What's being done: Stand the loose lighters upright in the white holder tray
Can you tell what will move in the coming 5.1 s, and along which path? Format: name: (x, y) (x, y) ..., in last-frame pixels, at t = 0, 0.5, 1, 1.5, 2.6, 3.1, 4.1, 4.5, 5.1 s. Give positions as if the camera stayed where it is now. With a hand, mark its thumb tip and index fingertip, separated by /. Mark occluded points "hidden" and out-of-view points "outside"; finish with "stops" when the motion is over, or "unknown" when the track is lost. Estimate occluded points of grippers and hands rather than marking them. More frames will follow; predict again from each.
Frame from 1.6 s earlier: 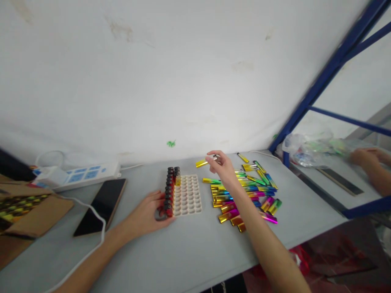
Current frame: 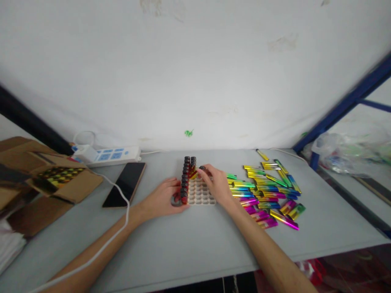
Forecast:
gold and silver lighter: hidden hidden hidden hidden (187, 212) (189, 232) (202, 185) (212, 181) (212, 180)
pink and gold lighter: hidden hidden hidden (260, 221) (272, 230) (271, 245) hidden hidden hidden
right hand: (197, 170)/(198, 174) (190, 173)/(193, 173) (225, 165)/(224, 166) (256, 168)/(253, 167) (209, 184)/(207, 182) (190, 229)/(187, 226) (196, 188)/(196, 189) (211, 164)/(210, 186) (213, 166)/(203, 181)

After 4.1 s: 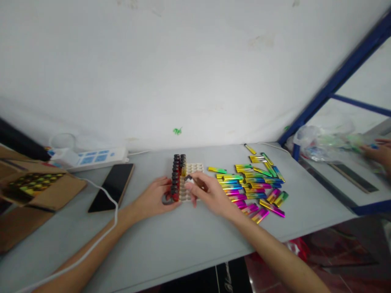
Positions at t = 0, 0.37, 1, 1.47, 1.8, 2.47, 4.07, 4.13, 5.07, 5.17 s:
gold and silver lighter: (191, 181) (202, 177) (202, 176) (189, 172) (185, 172) stops
gold and silver lighter: hidden hidden hidden hidden hidden hidden (254, 165) (256, 165) (234, 155) (228, 154)
right hand: (184, 185)/(186, 186) (199, 161)/(200, 183) (201, 162)/(193, 178) (188, 170)/(188, 175) (183, 173)/(186, 174) (224, 174)/(222, 174) (254, 165)/(251, 163) (255, 167)/(253, 164) (236, 159)/(237, 157) (231, 155)/(230, 153)

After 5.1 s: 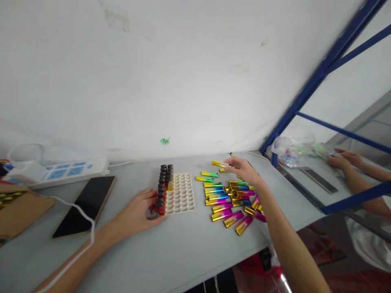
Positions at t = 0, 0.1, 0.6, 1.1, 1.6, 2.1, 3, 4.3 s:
gold and silver lighter: (221, 164) (215, 163) (191, 175) (194, 177) (183, 182) (171, 188) stops
right hand: (223, 169)/(224, 166) (218, 165)/(217, 162) (186, 170)/(186, 177) (188, 176)/(195, 187) (177, 180)/(181, 186) (168, 191)/(172, 192) (235, 241)/(230, 233) (258, 191)/(255, 193)

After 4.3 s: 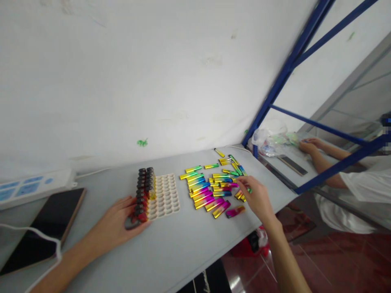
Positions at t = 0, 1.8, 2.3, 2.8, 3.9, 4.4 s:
gold and silver lighter: hidden (176, 170) (172, 180) (163, 191) (152, 194) (152, 194)
right hand: (240, 184)/(238, 185) (174, 155)/(174, 175) (168, 168)/(169, 185) (154, 187)/(158, 188) (182, 185)/(184, 187) (236, 164)/(235, 162)

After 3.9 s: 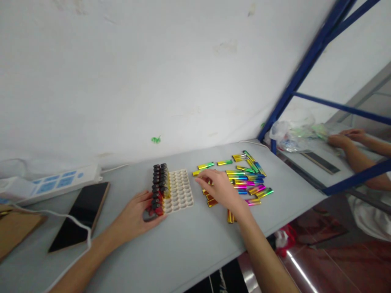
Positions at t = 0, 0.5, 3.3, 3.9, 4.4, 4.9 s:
gold and silver lighter: hidden hidden (175, 193) (165, 194) stops
gold and silver lighter: hidden hidden (233, 161) (233, 161) (235, 160) (214, 157)
right hand: (195, 181)/(197, 184) (251, 161)/(250, 158) (168, 189)/(174, 191) (171, 200)/(176, 193) (237, 162)/(239, 162) (217, 156)/(217, 154)

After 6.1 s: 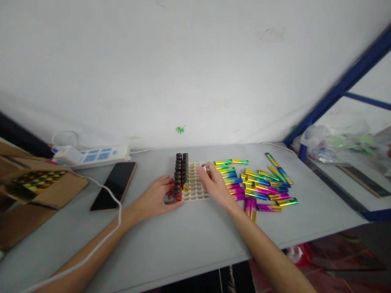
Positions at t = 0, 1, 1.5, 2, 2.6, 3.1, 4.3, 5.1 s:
gold and silver lighter: (205, 169) (187, 188) stops
green and gold lighter: (240, 162) (240, 162) (240, 162) (236, 161) (232, 159) (227, 153) (199, 157) (192, 161)
right hand: (196, 167)/(201, 177) (185, 189)/(192, 191) (180, 197)/(190, 195) (229, 156)/(225, 153) (225, 163)/(226, 162) (231, 142)/(227, 144) (195, 154)/(201, 163) (191, 164)/(194, 164)

